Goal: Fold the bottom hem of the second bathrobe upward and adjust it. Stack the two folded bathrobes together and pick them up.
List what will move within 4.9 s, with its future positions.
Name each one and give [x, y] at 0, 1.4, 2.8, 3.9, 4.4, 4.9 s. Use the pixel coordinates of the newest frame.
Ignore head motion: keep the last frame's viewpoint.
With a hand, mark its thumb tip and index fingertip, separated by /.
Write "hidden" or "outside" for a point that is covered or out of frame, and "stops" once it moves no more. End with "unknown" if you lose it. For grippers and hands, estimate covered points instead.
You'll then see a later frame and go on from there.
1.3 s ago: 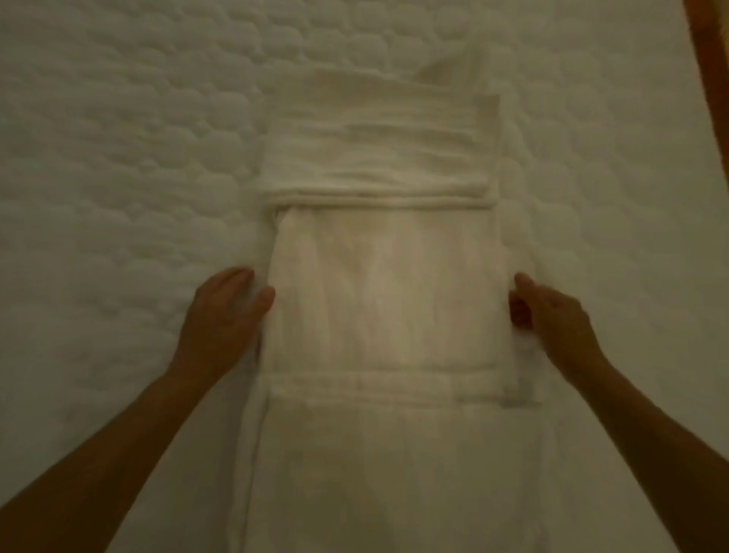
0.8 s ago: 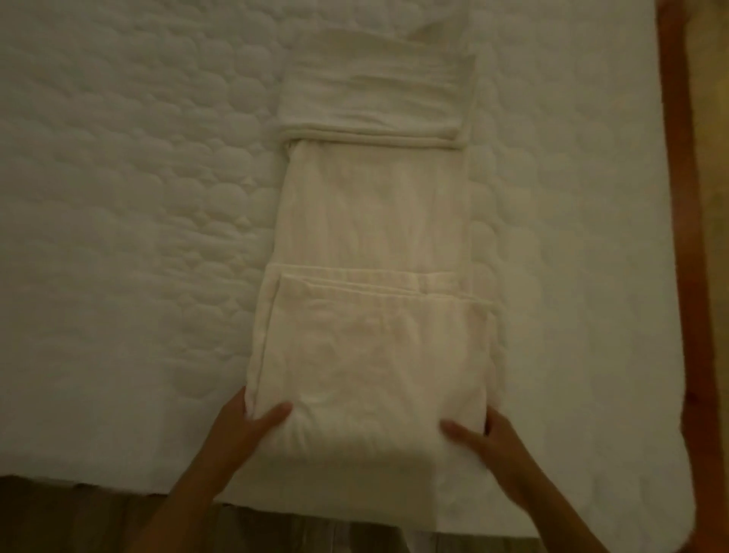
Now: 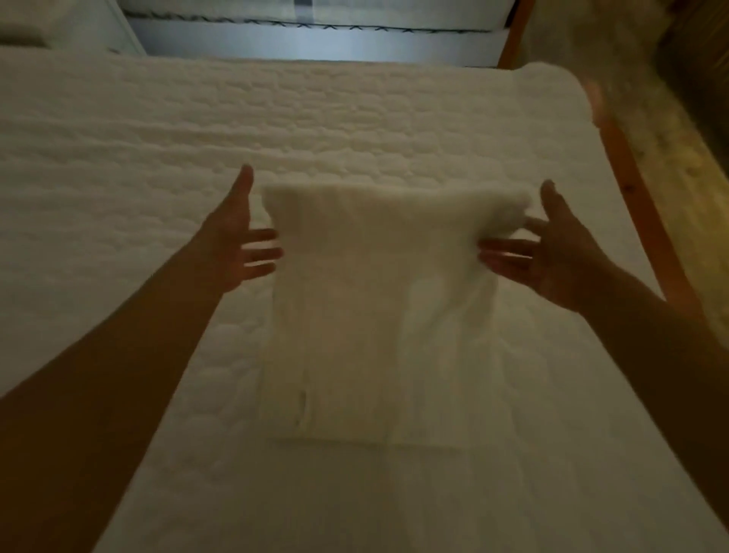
flat folded white bathrobe: [385, 314] [372, 299] stops
left hand: [259, 168]/[260, 209] [338, 377]/[338, 334] unknown
right hand: [534, 184]/[505, 221] [400, 360]/[413, 317] unknown

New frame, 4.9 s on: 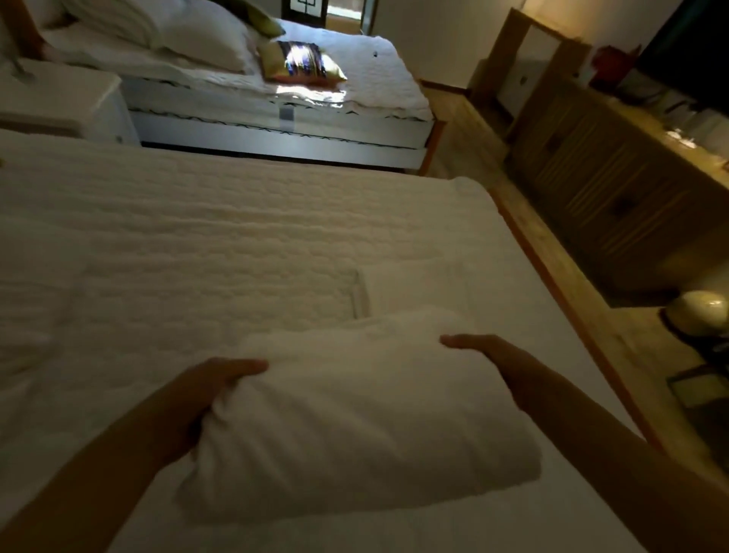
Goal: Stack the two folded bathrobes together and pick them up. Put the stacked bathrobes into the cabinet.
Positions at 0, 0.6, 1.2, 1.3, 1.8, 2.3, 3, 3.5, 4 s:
wrinkled folded white bathrobe: [364, 416] [449, 313] [514, 324] [559, 334] outside hidden hidden hidden hidden
left hand: [279, 348]/[273, 359] [406, 325]/[388, 325] [462, 320]/[433, 326] [498, 337]/[451, 333] outside unknown
right hand: [444, 338]/[437, 350] [466, 313]/[468, 323] [516, 327]/[500, 334] [556, 346]/[538, 347] outside unknown

